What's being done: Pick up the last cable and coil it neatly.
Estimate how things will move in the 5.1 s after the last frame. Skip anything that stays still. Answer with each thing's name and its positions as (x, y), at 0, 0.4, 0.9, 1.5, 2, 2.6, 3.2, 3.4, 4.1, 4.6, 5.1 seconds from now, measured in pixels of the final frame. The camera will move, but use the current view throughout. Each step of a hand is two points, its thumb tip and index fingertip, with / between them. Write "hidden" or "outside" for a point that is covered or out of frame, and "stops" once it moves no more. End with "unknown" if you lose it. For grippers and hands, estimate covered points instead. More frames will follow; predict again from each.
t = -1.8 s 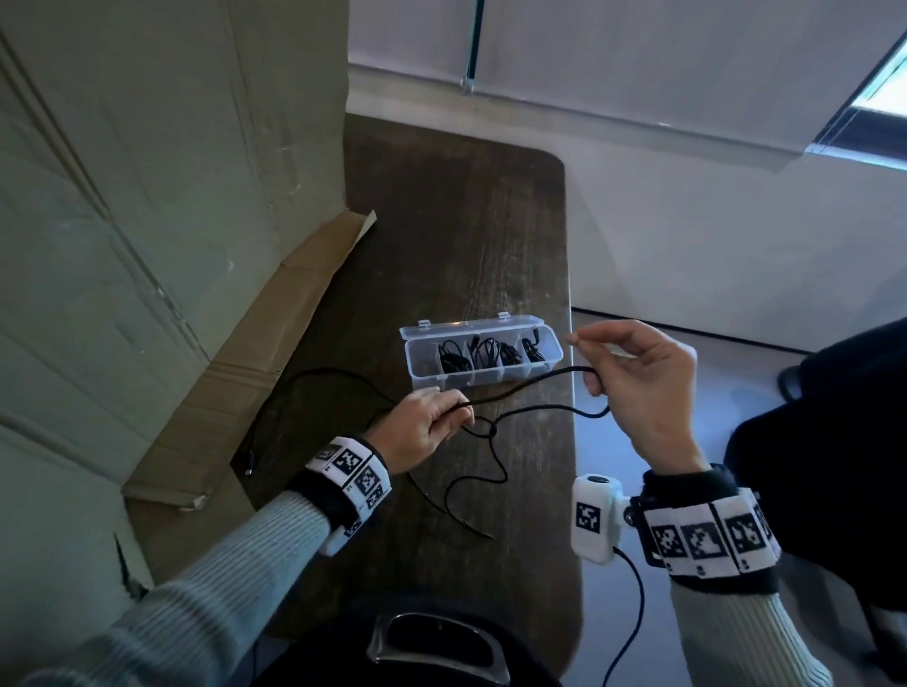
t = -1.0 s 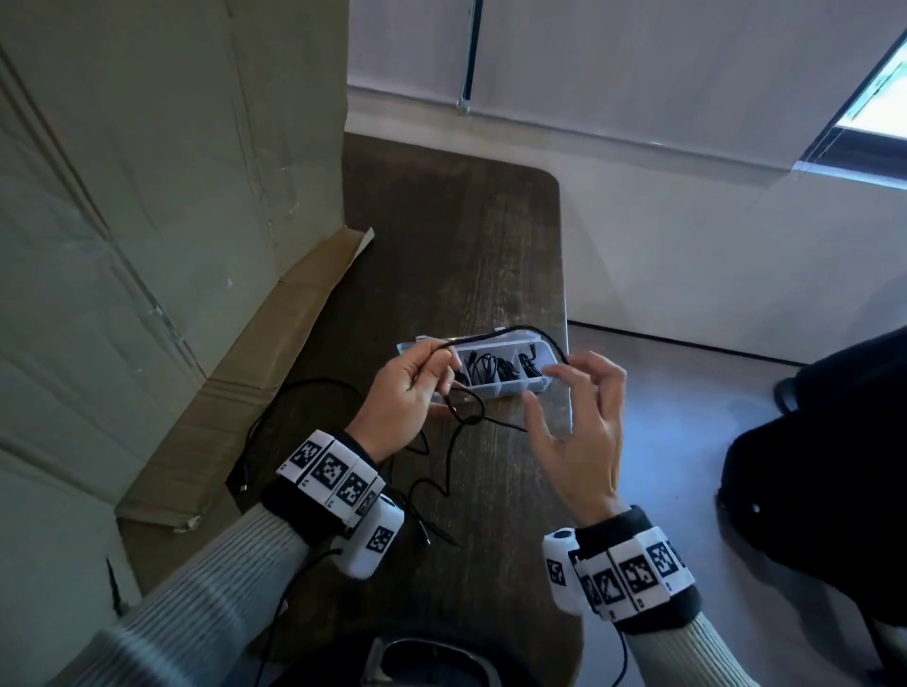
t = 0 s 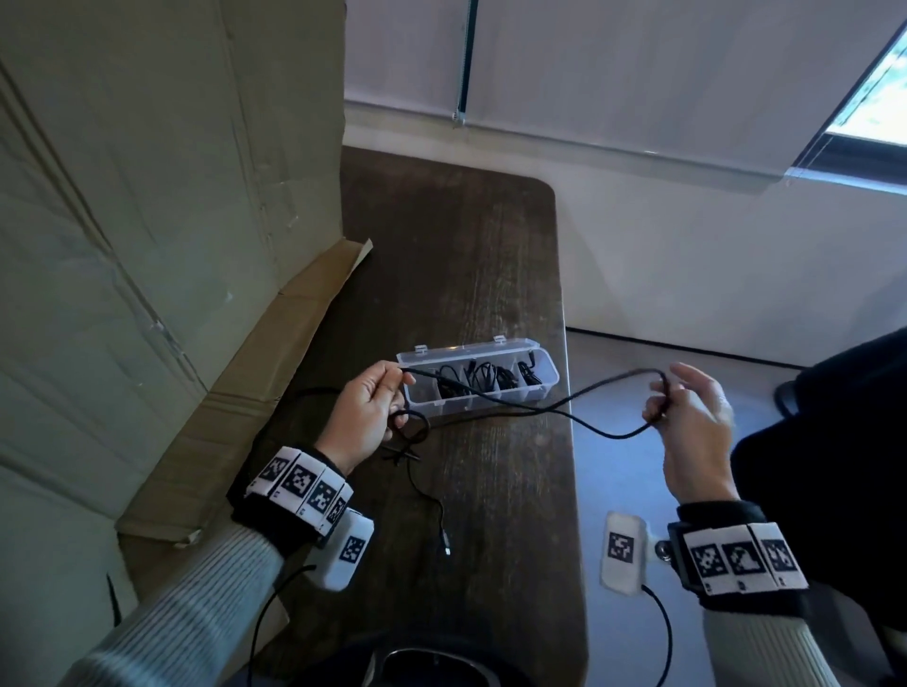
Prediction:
black cable: (496, 411) (443, 434) (474, 436) (430, 441) (528, 509) (552, 534) (558, 527) (548, 534) (492, 440) (501, 413) (462, 362)
left hand: (398, 368)/(413, 386) (424, 368)/(443, 383) (340, 347)/(356, 354) (406, 360)/(426, 372) (287, 367)/(304, 376) (375, 392)/(363, 362) (434, 391)/(439, 419) (408, 358)/(413, 382) (318, 305)/(332, 315) (479, 431)/(442, 449) (402, 320)/(422, 347)
right hand: (673, 385)/(666, 365) (455, 451)/(442, 429) (628, 391)/(610, 402) (452, 436)/(434, 401) (750, 426)/(736, 422) (721, 396)/(696, 396) (707, 382)/(685, 388) (721, 391)/(697, 395) (592, 487)/(573, 497) (633, 390)/(616, 386) (539, 429)/(520, 434)

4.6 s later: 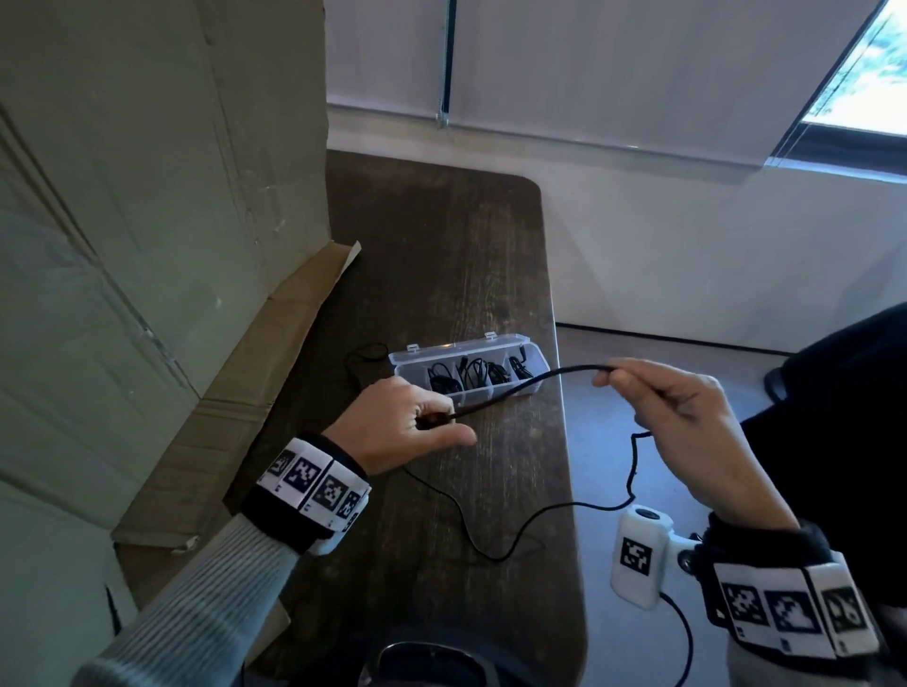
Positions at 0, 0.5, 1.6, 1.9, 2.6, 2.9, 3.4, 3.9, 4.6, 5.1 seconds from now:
black cable: (489, 402) (451, 355) (475, 388) (423, 383) (440, 450) (455, 426) (407, 397) (435, 449) (424, 387) (405, 399)
left hand: (469, 421)/(435, 441) (390, 316)/(410, 342) (464, 361)/(481, 401) (399, 336)/(440, 352) (463, 396)/(468, 426) (496, 444)/(485, 445) (393, 340)/(415, 352) (452, 382)/(454, 404) (437, 365)/(452, 362) (409, 330)/(428, 330)
right hand: (615, 374)/(598, 370) (527, 417)/(510, 423) (516, 392)/(506, 380) (481, 422)/(472, 380) (457, 446)/(454, 443) (486, 415)/(489, 409) (447, 446)/(429, 400) (440, 452)/(431, 454) (512, 406)/(498, 385) (430, 457)/(408, 435)

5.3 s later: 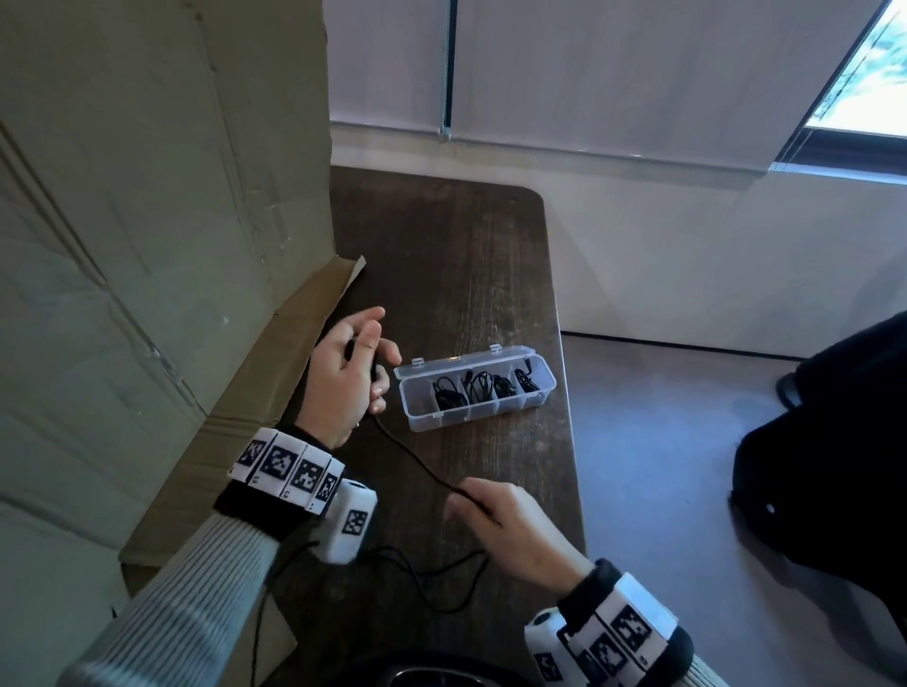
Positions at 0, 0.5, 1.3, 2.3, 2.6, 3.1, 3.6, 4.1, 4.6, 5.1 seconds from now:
black cable: (385, 425) (467, 451) (415, 417) (394, 402) (399, 415) (441, 471) (411, 412) (369, 401) (380, 380) (450, 442)
left hand: (373, 323)/(389, 313) (511, 479)/(521, 452) (426, 371)/(441, 361) (404, 363)/(422, 355) (396, 358)/(412, 359) (464, 420)/(466, 474) (430, 385)/(440, 365) (359, 344)/(370, 331) (394, 359)/(399, 348) (467, 398)/(473, 438)
right hand: (447, 496)/(453, 524) (487, 407)/(480, 403) (434, 497)/(416, 488) (497, 440)/(482, 431) (428, 506)/(405, 488) (445, 457)/(446, 455) (501, 427)/(484, 408) (474, 450)/(452, 467) (475, 467)/(477, 505) (479, 430)/(459, 444)

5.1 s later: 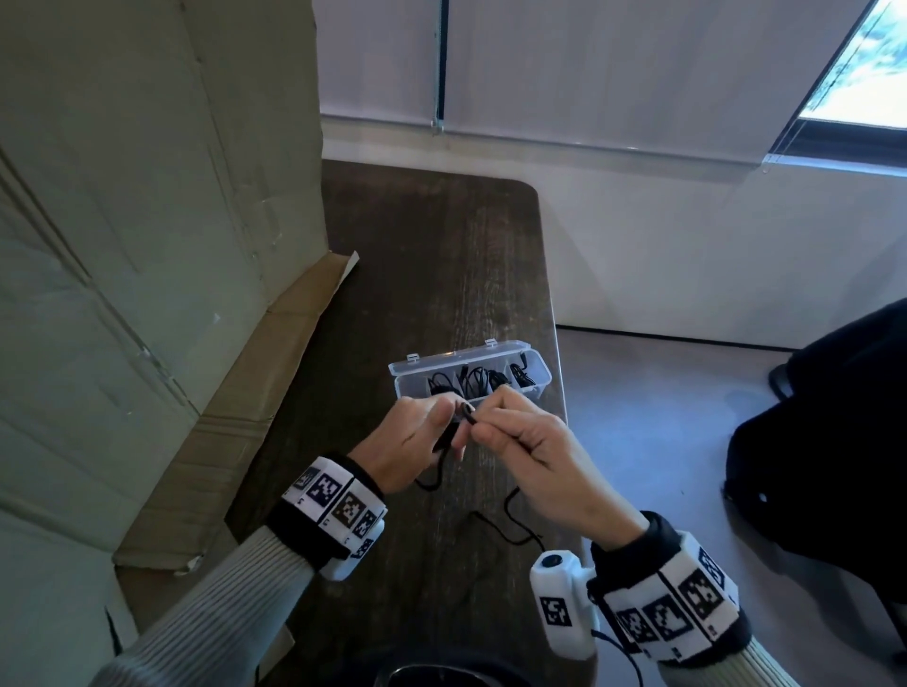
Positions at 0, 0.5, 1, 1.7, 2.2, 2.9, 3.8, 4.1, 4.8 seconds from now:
black cable: (446, 439) (418, 410) (396, 403) (420, 426) (402, 414) (438, 443) (439, 428) (415, 432) (406, 411)
left hand: (463, 395)/(470, 434) (447, 385)/(456, 358) (414, 366)/(411, 350) (463, 440)/(466, 427) (395, 356)/(410, 362) (484, 446)/(483, 398) (441, 398)/(454, 429) (450, 410)/(447, 399) (395, 349)/(414, 349)
right hand: (476, 427)/(455, 441) (526, 390)/(520, 376) (411, 494)/(400, 490) (479, 420)/(481, 410) (440, 467)/(417, 438) (446, 430)/(468, 427) (404, 486)/(407, 490) (413, 502)/(414, 503) (432, 477)/(421, 475)

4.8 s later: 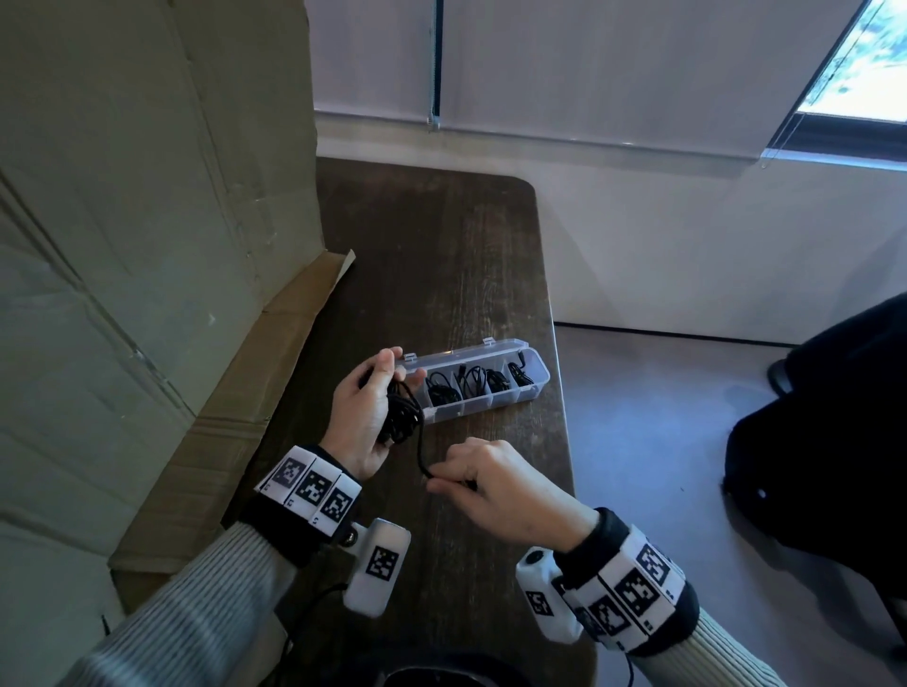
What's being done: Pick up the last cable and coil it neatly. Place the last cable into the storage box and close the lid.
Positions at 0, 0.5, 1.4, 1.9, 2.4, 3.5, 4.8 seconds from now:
black cable: (401, 414) hidden (435, 410) (408, 397) (424, 419) (376, 405) (361, 337)
left hand: (390, 350)/(409, 351) (412, 377)/(468, 407) (457, 491)/(432, 374) (454, 499)/(428, 377) (460, 493)/(445, 480) (404, 464)/(415, 446) (393, 403)/(388, 387)
right hand: (428, 480)/(417, 478) (423, 465)/(419, 468) (426, 485)/(424, 461) (435, 487)/(426, 430) (448, 474)/(441, 456) (418, 457)/(414, 452) (419, 405)/(428, 401)

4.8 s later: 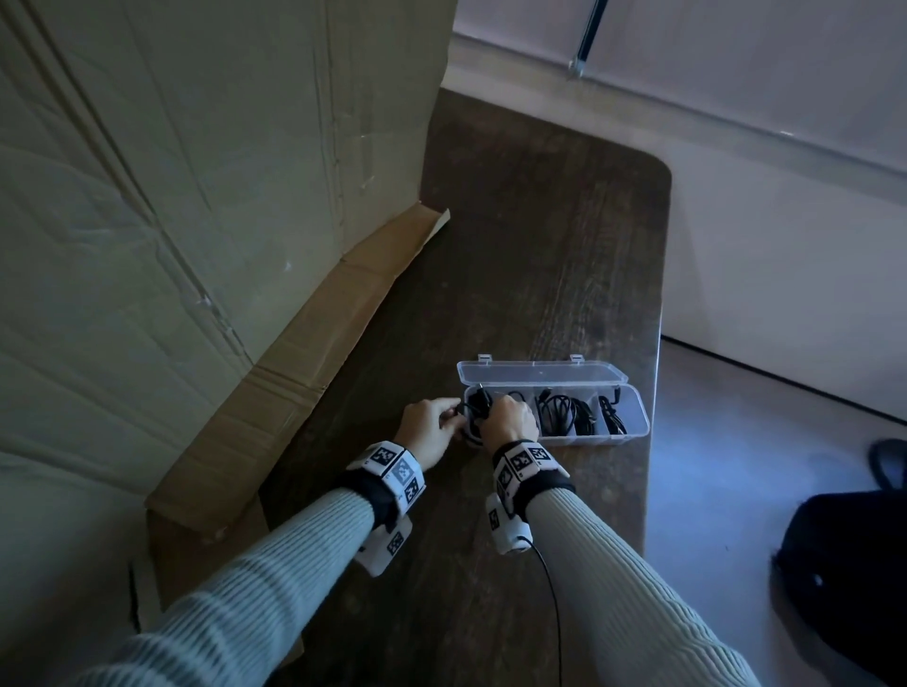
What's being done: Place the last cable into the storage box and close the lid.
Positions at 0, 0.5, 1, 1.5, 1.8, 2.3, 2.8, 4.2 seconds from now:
black cable: (478, 411) (512, 403) (511, 410) (499, 417) (505, 424) (516, 449) stops
clear plastic storage box with hinged lid: (553, 405) (559, 409) (557, 409) (551, 407) (551, 407) (544, 411) (516, 434) (508, 471)
left hand: (461, 416)/(459, 394) (488, 401)/(485, 390) (480, 399)/(474, 396) (461, 397)/(468, 394) (445, 408)/(454, 402) (467, 390)/(425, 379) (446, 379)/(452, 390) (434, 478)/(471, 444)
right hand: (487, 420)/(497, 416) (477, 412)/(492, 439) (474, 416)/(493, 431) (477, 430)/(482, 426) (487, 420)/(492, 412) (621, 404)/(649, 392) (611, 443)/(608, 459) (572, 519)/(562, 462)

